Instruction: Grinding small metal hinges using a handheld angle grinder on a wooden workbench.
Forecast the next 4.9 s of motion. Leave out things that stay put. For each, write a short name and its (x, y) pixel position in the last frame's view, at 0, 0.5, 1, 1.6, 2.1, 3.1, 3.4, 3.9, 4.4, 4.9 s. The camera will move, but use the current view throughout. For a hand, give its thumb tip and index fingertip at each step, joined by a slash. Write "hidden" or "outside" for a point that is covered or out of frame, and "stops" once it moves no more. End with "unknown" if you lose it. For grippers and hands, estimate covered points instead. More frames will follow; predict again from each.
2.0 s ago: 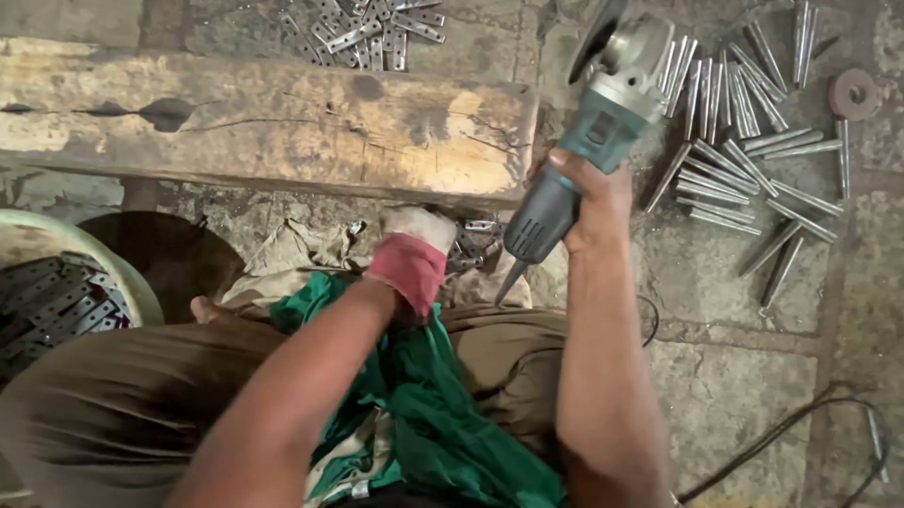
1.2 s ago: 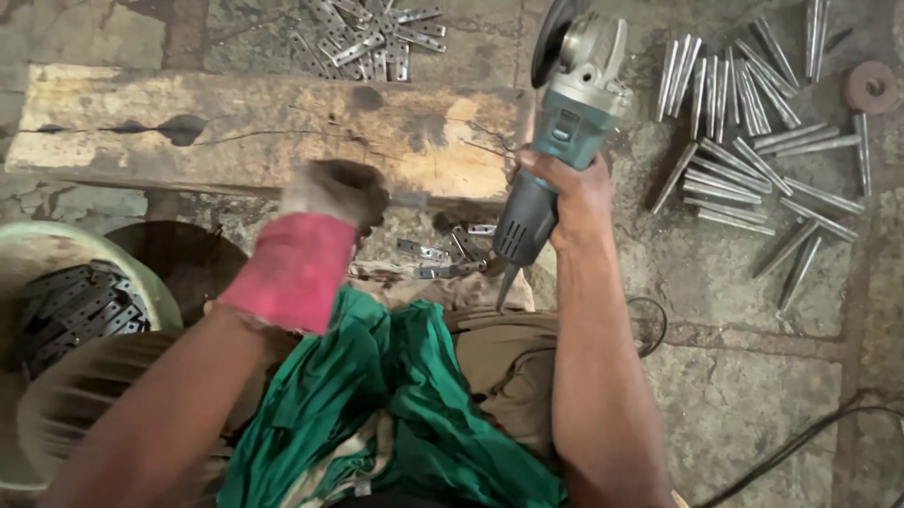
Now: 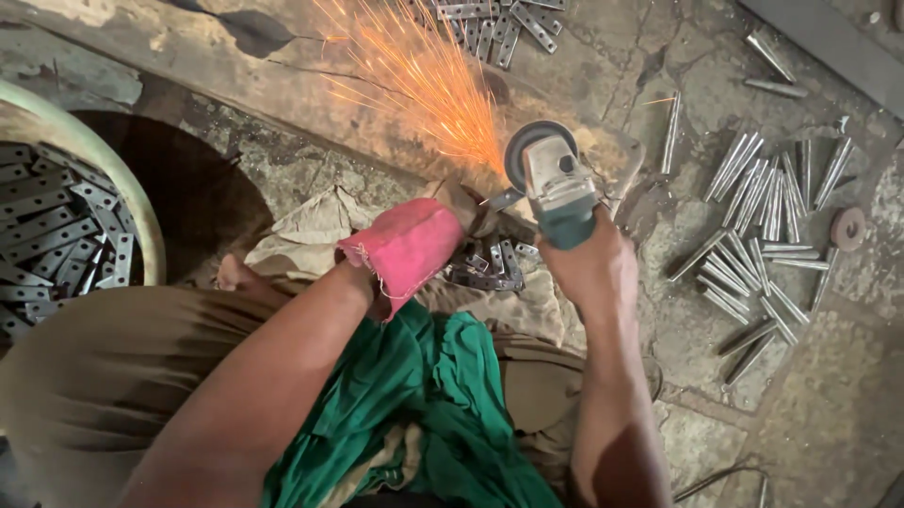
teal and silver angle grinder: (559, 195) (552, 197) (538, 191) (546, 203) (550, 198) (557, 177) (576, 192) (540, 187) (510, 190) (536, 192)
small metal hinge with holes: (503, 200) (495, 198) (490, 196) (485, 198) (489, 195) (494, 193) (493, 194) (484, 196) (470, 202) (483, 199)
left hand: (438, 244)/(441, 243) (435, 243)/(437, 243) (430, 244)/(434, 244) (425, 237)/(430, 236) (423, 235)/(430, 236) (419, 238)/(424, 238) stops
right hand: (540, 238)/(584, 211) (541, 242)/(581, 215) (529, 235)/(569, 211) (540, 250)/(580, 218) (541, 242)/(579, 217) (540, 227)/(579, 200) (560, 243)/(600, 211) (533, 239)/(576, 206) (512, 245)/(551, 203) (532, 243)/(565, 216)

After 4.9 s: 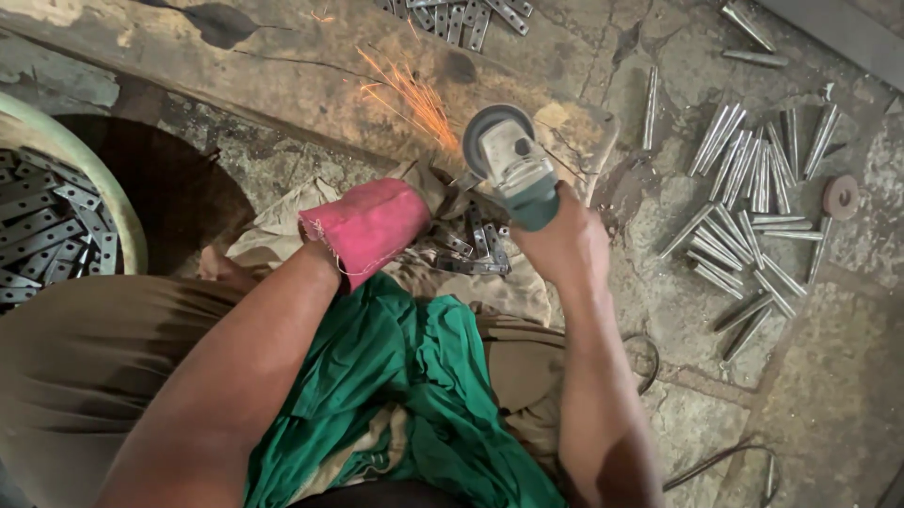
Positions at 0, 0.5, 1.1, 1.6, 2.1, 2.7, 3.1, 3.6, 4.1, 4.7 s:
teal and silver angle grinder: (520, 172) (554, 160) (526, 160) (552, 157) (566, 174) (570, 167) (556, 162) (548, 167) (545, 166) (557, 167)
small metal hinge with holes: (466, 181) (471, 177) (472, 178) (481, 173) (484, 175) (481, 161) (484, 158) (477, 168) (484, 166) (493, 163)
left hand: (402, 225)/(406, 225) (399, 223)/(401, 224) (401, 224)/(400, 224) (435, 202)/(437, 203) (439, 187)/(432, 183) (439, 188)/(433, 187) (437, 194)/(437, 181) (434, 196)/(433, 192) (427, 207)/(441, 181) (431, 205)/(450, 173)
right hand: (517, 224)/(550, 196) (538, 214)/(587, 177) (519, 211)/(556, 182) (537, 210)/(576, 177) (550, 226)/(585, 197) (549, 218)/(586, 191) (538, 221)/(581, 187) (530, 219)/(568, 190) (530, 220)/(566, 190) (539, 220)/(575, 187)

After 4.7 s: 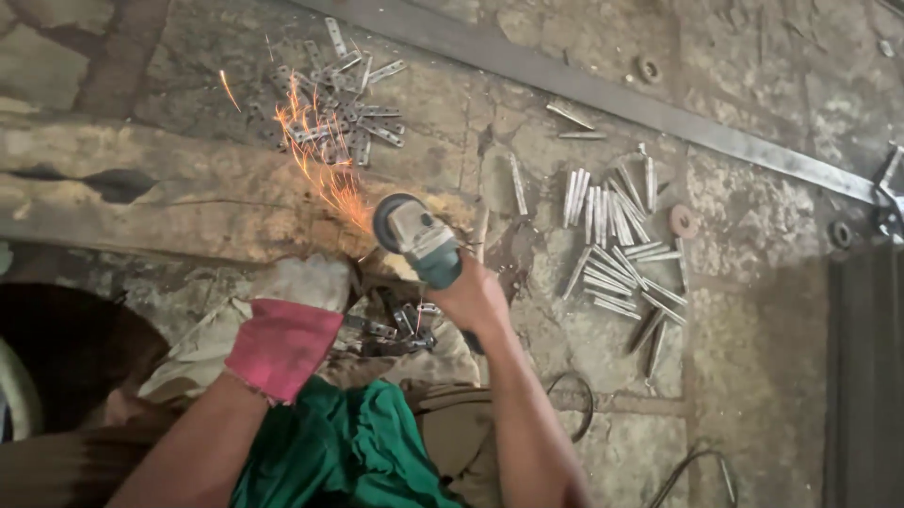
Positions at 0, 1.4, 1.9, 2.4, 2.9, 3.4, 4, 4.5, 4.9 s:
teal and silver angle grinder: (427, 244) (411, 256) (431, 245) (430, 253) (414, 264) (406, 258) (444, 250) (418, 269) (411, 268)
small metal hinge with holes: (367, 255) (341, 276) (361, 263) (368, 272) (359, 271) (355, 271) (374, 275) (367, 278) (364, 279)
left hand: (322, 305)/(333, 273) (318, 334)/(329, 331) (321, 304)/(324, 292) (333, 283)/(337, 286) (337, 284)/(332, 285) (343, 278)/(338, 282) (330, 315)/(329, 304) (331, 353)/(336, 349) (325, 355)/(331, 349)
right hand: (424, 291)/(449, 256) (412, 307)/(440, 269) (425, 291)/(457, 257) (432, 299)/(455, 272) (421, 316)/(447, 274) (410, 305)/(440, 266) (443, 298)/(471, 263) (427, 318)/(454, 269) (425, 317)/(449, 269)

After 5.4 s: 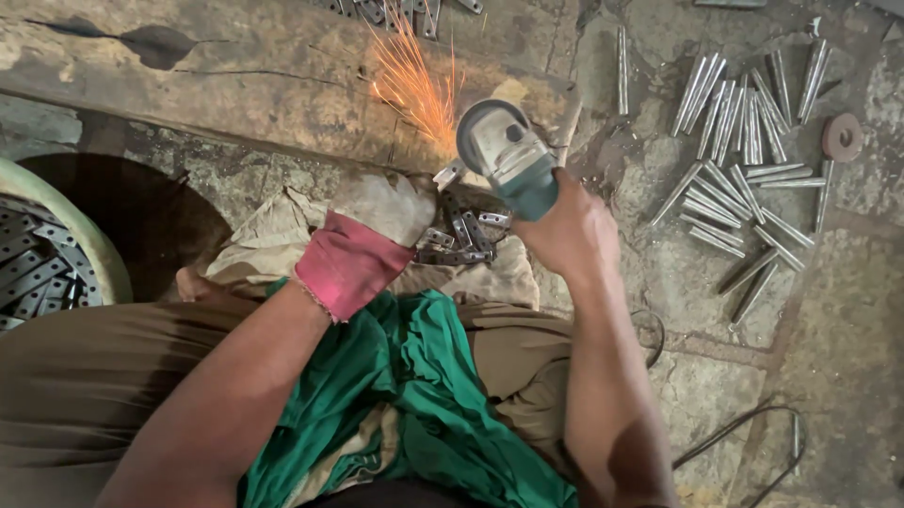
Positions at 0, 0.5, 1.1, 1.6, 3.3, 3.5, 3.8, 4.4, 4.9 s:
teal and silver angle grinder: (514, 162) (499, 163) (490, 154) (479, 147) (522, 141) (517, 142) (495, 142) (479, 133) (481, 141)
small metal hinge with holes: (449, 175) (458, 180) (456, 177) (449, 176) (447, 165) (467, 163) (463, 168) (460, 160) (449, 165)
left hand: (405, 229)/(405, 227) (400, 248)/(411, 234) (371, 248)/(398, 243) (384, 217)/(361, 216) (403, 225)/(410, 212) (391, 241)/(395, 244) (401, 267)/(412, 258) (398, 252)/(401, 250) (406, 237)/(420, 218)
right hand: (516, 222)/(554, 177) (511, 220)/(542, 175) (504, 215)/(529, 178) (496, 205)/(522, 168) (519, 200)/(561, 156) (515, 202)/(552, 157) (500, 199)/(537, 155) (490, 191)/(517, 155) (488, 197)/(519, 161)

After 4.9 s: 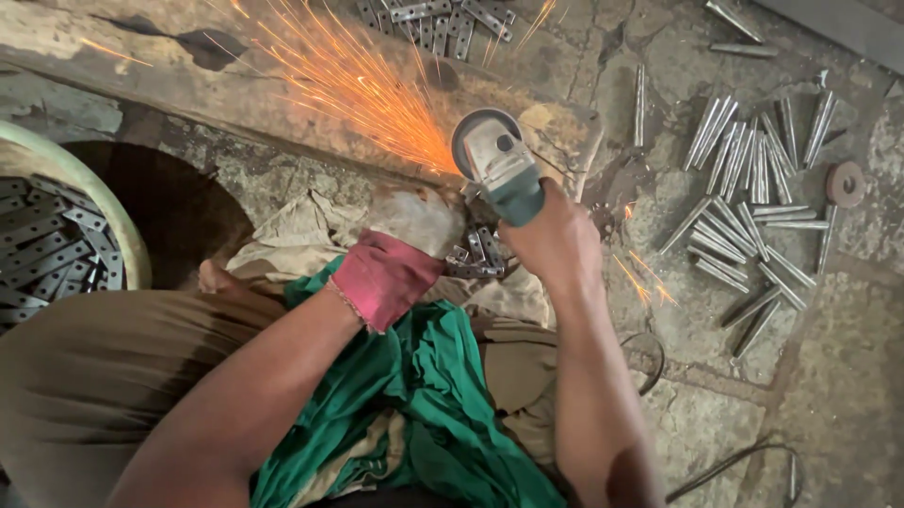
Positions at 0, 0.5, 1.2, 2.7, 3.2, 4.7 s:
teal and silver angle grinder: (504, 169) (507, 167) (509, 177) (544, 164) (529, 172) (520, 186)
left hand: (424, 256)/(439, 238) (431, 234)/(437, 211) (430, 230)/(434, 212) (434, 225)/(437, 209) (425, 233)/(434, 215) (388, 263)/(396, 250)
right hand: (508, 223)/(539, 191) (509, 221)/(541, 191) (510, 233)/(545, 194) (538, 226)/(578, 185) (526, 232)/(566, 190) (518, 243)/(558, 196)

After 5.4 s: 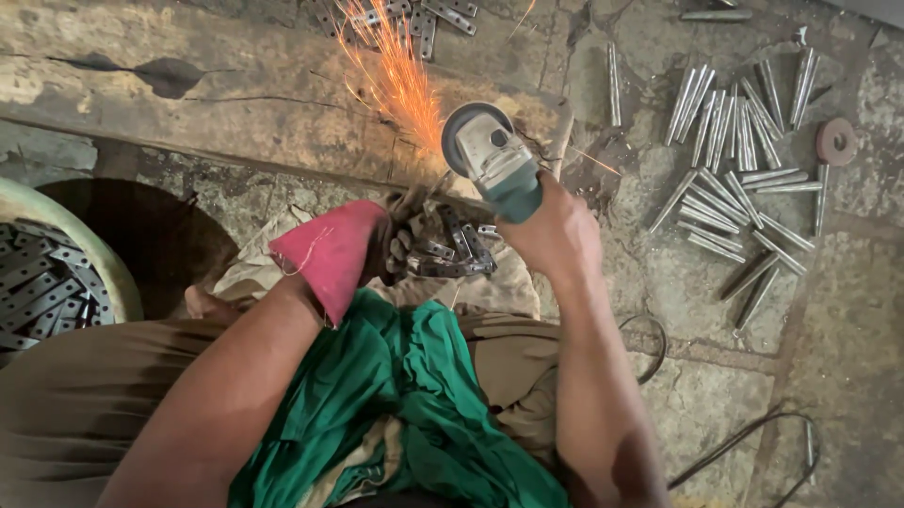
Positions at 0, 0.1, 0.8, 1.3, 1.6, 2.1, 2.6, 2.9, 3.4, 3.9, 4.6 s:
teal and silver angle grinder: (497, 165) (492, 173) (486, 173) (486, 171) (483, 172) (487, 158) (522, 164) (501, 175) (495, 166) (526, 149) (527, 151)
left hand: (378, 248)/(381, 235) (374, 247)/(379, 233) (372, 247)/(376, 236) (368, 250)/(371, 240) (369, 244)/(371, 237) (371, 247)/(372, 242) (375, 232)/(375, 227) (357, 239)/(357, 235) (333, 253)/(333, 249) (320, 266)/(320, 262) (350, 201)/(352, 199)
right hand: (500, 222)/(538, 176) (497, 229)/(533, 181) (500, 226)/(528, 193) (495, 230)/(525, 191) (491, 232)/(523, 197) (497, 218)/(530, 171) (521, 224)/(552, 186) (509, 236)/(541, 192) (501, 225)/(539, 174) (523, 212)/(558, 175) (524, 210)/(556, 177)

